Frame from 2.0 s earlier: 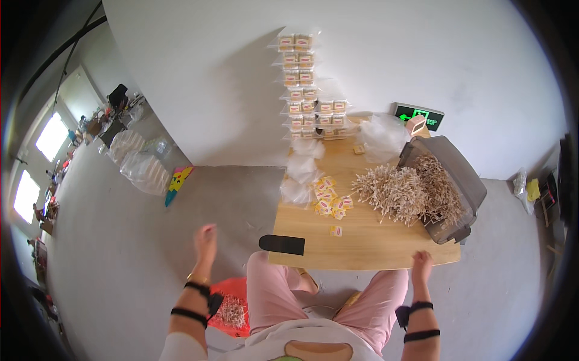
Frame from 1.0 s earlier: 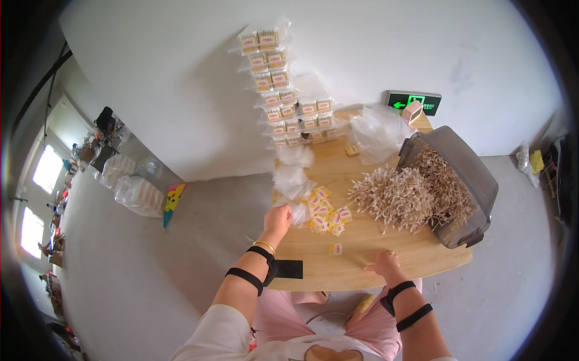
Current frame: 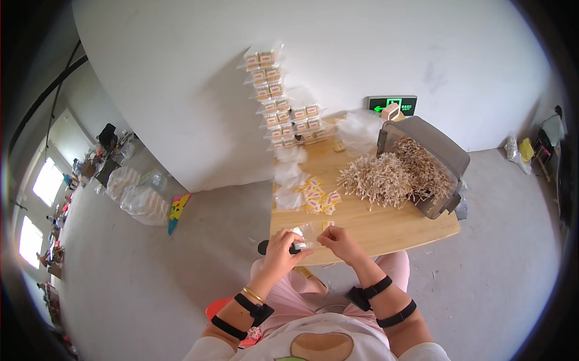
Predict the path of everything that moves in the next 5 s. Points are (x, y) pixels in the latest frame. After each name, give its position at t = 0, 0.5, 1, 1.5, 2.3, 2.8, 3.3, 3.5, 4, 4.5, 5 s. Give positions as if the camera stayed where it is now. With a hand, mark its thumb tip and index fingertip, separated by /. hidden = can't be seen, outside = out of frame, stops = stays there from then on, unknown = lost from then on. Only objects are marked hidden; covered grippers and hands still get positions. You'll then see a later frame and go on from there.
small clear plastic bag: (306, 235) (309, 249) (309, 270) (309, 279) (246, 261) (249, 250) (253, 246) (252, 247) (261, 246) (273, 246) (267, 246)
left hand: (308, 243)/(301, 241) (308, 258)/(309, 261) (304, 271)/(302, 272) (318, 284)/(308, 241) (258, 268)/(249, 252) (261, 260)/(255, 246) (267, 258)/(267, 240) (266, 259)/(266, 240) (273, 257)/(272, 239) (286, 257)/(284, 234) (338, 253)/(336, 231)
right hand: (316, 237)/(318, 240) (307, 261)/(314, 261) (313, 266)/(318, 267) (318, 271)/(317, 273) (329, 262)/(328, 262) (356, 270)/(354, 273) (354, 270)/(352, 273) (354, 271)/(352, 275) (355, 275)/(353, 278) (354, 276)/(352, 279) (355, 272)/(352, 274)

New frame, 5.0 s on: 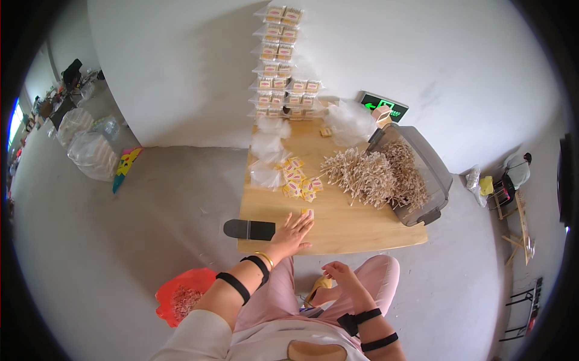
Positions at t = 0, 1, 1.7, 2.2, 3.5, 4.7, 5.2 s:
yellow and white label card: (308, 214) hidden (307, 199) stops
small bunch of cotton swabs: hidden hidden (351, 192) (328, 212) (325, 218) (327, 225) (327, 225)
left hand: (310, 245)/(310, 221) (320, 218)/(311, 195) (321, 228)/(319, 210) (318, 232)/(315, 216) (317, 229)/(313, 210) (325, 237)/(320, 215) (345, 231)/(343, 231)
right hand: (326, 267)/(321, 269) (350, 250)/(346, 250) (341, 207)/(345, 194) (333, 230)/(335, 218) (329, 224)/(330, 219) (340, 215)/(337, 217) (347, 235)/(342, 238)

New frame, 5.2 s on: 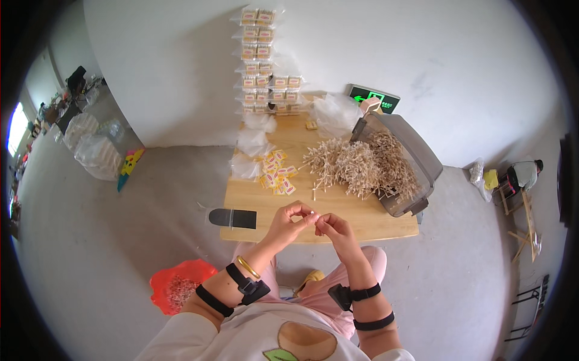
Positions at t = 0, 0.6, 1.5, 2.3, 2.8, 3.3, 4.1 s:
single cotton swab: (315, 216) (320, 244) (302, 257) hidden hidden hidden hidden
left hand: (316, 217)/(315, 217) (315, 241)/(317, 240) (295, 256)/(289, 255) (161, 289)/(153, 281) (240, 244)/(237, 232) (292, 233)/(288, 210) (299, 231)/(296, 211)
right hand: (319, 221)/(315, 224) (326, 246)/(317, 252) (313, 259)/(304, 260) (311, 255)/(304, 256) (326, 245)/(321, 243) (325, 226)/(324, 222) (314, 201)/(320, 194)

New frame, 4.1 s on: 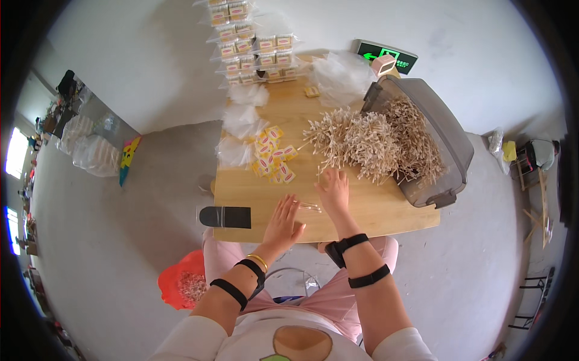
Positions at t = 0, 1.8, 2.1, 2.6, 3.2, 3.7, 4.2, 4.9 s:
right hand: (320, 185)/(326, 177) (327, 215)/(322, 208) (315, 225)/(312, 215) (315, 218)/(314, 208) (328, 177)/(336, 172) (320, 202)/(321, 198) (330, 171)/(327, 165) (330, 190)/(327, 186)

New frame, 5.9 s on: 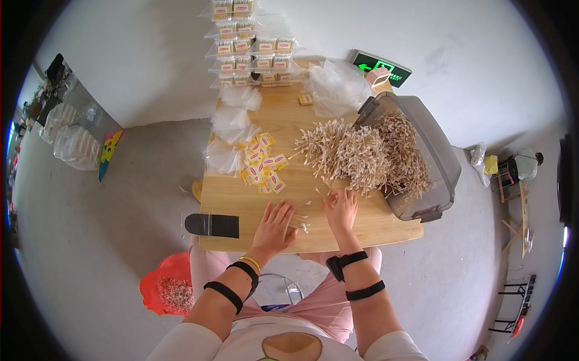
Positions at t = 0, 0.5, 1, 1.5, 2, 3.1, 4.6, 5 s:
left hand: (295, 230)/(292, 206) (296, 230)/(292, 203) (296, 230)/(295, 208) (295, 230)/(297, 210) (295, 229)/(291, 204) (288, 241)/(286, 218) (292, 232)/(289, 207) (297, 229)/(289, 200)
right hand: (327, 200)/(333, 197) (332, 201)/(336, 200) (332, 210)/(334, 209) (325, 202)/(326, 195) (316, 209)/(314, 205) (307, 218)/(309, 216) (311, 224)/(309, 211) (313, 224)/(312, 210)

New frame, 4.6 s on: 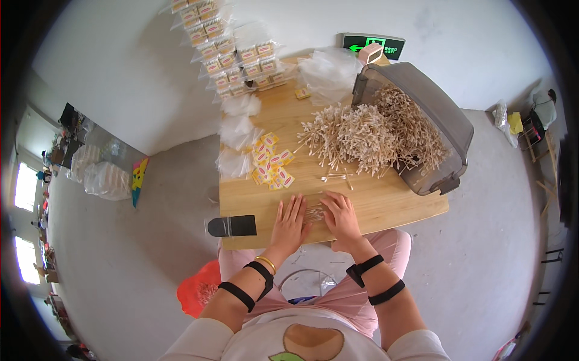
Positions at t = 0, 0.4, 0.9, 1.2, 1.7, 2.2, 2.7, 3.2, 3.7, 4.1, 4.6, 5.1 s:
left hand: (310, 224)/(303, 200) (315, 221)/(302, 193) (319, 224)/(310, 195) (320, 214)/(307, 187) (314, 222)/(306, 197) (299, 222)/(280, 195) (314, 226)/(300, 198) (315, 225)/(304, 197) (315, 224)/(303, 197) (314, 224)/(305, 198) (307, 223)/(292, 197) (308, 222)/(289, 197)
right hand: (327, 213)/(322, 200) (329, 213)/(326, 199) (327, 213)/(326, 200) (327, 214)/(325, 199) (328, 214)/(327, 199) (314, 222)/(324, 193) (305, 224)/(315, 196) (307, 224)/(318, 195) (307, 223)/(317, 194) (317, 222)/(330, 193) (318, 227)/(328, 197) (305, 222)/(314, 194)

